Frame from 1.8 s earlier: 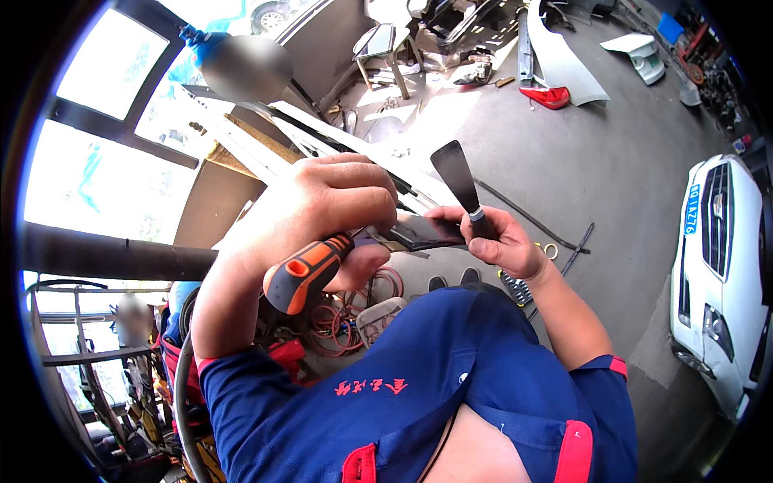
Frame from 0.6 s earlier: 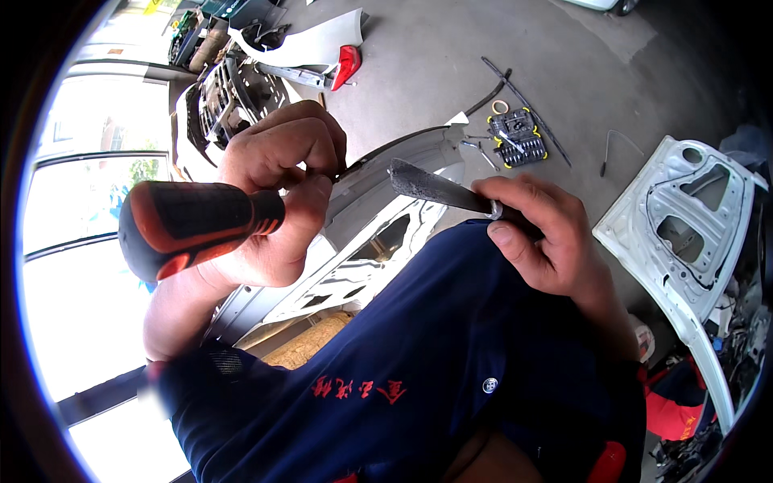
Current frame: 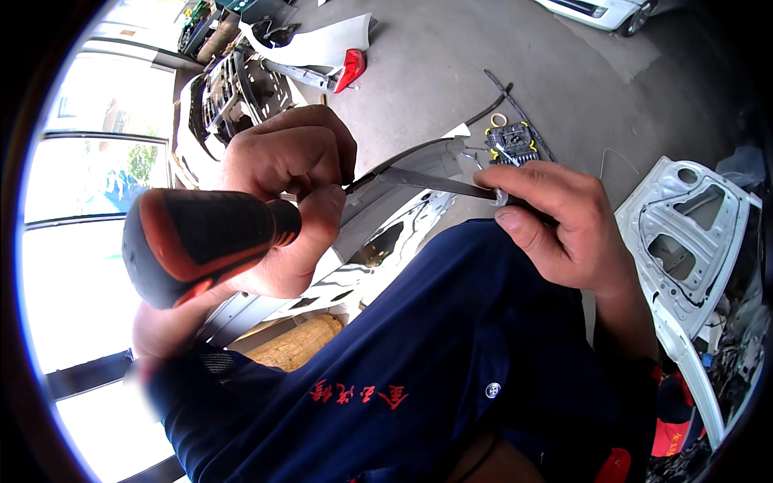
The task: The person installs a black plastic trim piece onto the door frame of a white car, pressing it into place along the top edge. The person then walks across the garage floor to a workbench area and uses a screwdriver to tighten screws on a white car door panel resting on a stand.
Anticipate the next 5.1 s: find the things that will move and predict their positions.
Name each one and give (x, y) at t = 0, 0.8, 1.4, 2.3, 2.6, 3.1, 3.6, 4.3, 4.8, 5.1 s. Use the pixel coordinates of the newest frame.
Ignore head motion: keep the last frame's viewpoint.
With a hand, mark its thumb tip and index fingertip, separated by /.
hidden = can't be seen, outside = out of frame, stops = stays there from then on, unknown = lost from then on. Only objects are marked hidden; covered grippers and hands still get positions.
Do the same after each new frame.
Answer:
orange and black screwdriver: (236, 235) (324, 293) (395, 286) (345, 247) (307, 243) (278, 283) (290, 352) (283, 370) (286, 371) (296, 375)
putty knife with dark handle: (465, 190) (458, 175) (355, 168) (299, 121) (388, 142) (435, 155) (411, 174) (467, 182) (455, 194) (446, 209)
left hand: (317, 208)/(301, 206) (328, 231)/(311, 234) (363, 248)/(326, 236) (328, 249)/(317, 215) (322, 276)/(313, 219) (330, 326)/(312, 248) (334, 358)/(328, 285) (326, 392)/(332, 308) (320, 397)/(335, 312) (326, 407)/(338, 318)
right hand: (503, 215)/(492, 180) (554, 209)/(539, 165) (513, 195)/(541, 172) (471, 185)/(532, 178) (524, 154)/(562, 154) (518, 183)/(555, 180) (545, 223)/(578, 225) (530, 200)/(536, 192) (498, 201)/(500, 197) (482, 196)/(489, 192)

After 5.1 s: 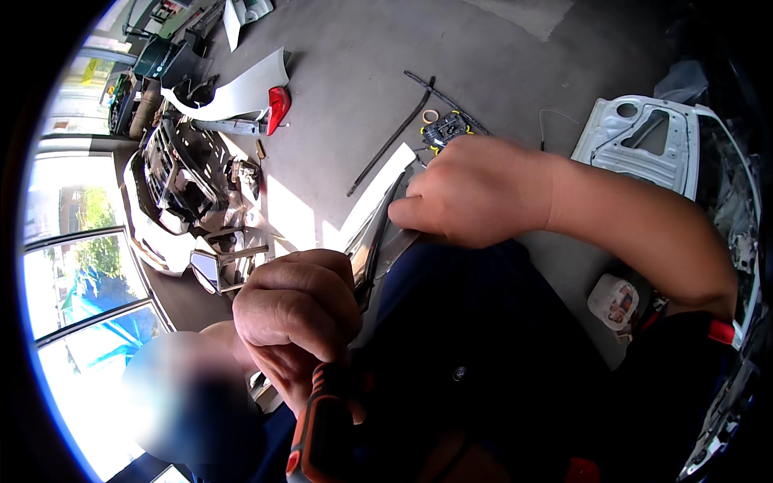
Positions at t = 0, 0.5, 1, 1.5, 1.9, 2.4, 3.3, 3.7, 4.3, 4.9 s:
orange and black screwdriver: (324, 417) (319, 409) (310, 414) (290, 373) (347, 322) (271, 340) (251, 347) (346, 475) (242, 367) (244, 377)
putty knife with dark handle: (399, 245) (389, 245) (378, 247) (376, 236) (374, 224) (371, 207) stops
left hand: (355, 432)/(340, 365) (347, 432)/(339, 359) (336, 436)/(330, 367) (343, 391)/(322, 335) (317, 286)/(354, 232) (355, 293)/(367, 231) (368, 280)/(383, 218) (345, 297)/(384, 214) (378, 278)/(387, 220) (362, 308)/(397, 223)
right hand: (429, 216)/(435, 210) (428, 217)/(438, 210) (409, 219)/(418, 214) (400, 331)/(325, 229) (338, 363)/(308, 320) (286, 471)/(289, 436) (254, 439)/(251, 416) unknown

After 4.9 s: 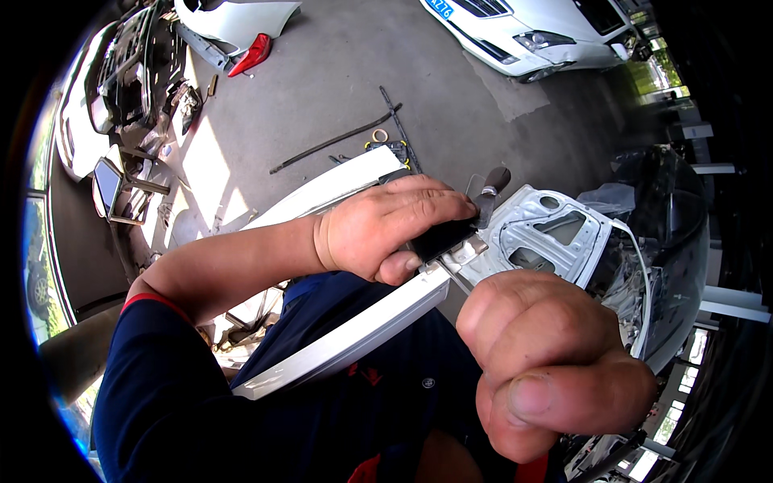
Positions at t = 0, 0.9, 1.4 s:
orange and black screwdriver: (463, 287) (452, 270) (517, 337)
left hand: (423, 266)/(462, 207) (425, 268)/(467, 203) (430, 267)/(485, 224)
right hand: (470, 460)/(525, 412) (446, 369)/(492, 366) (487, 369)/(516, 344)

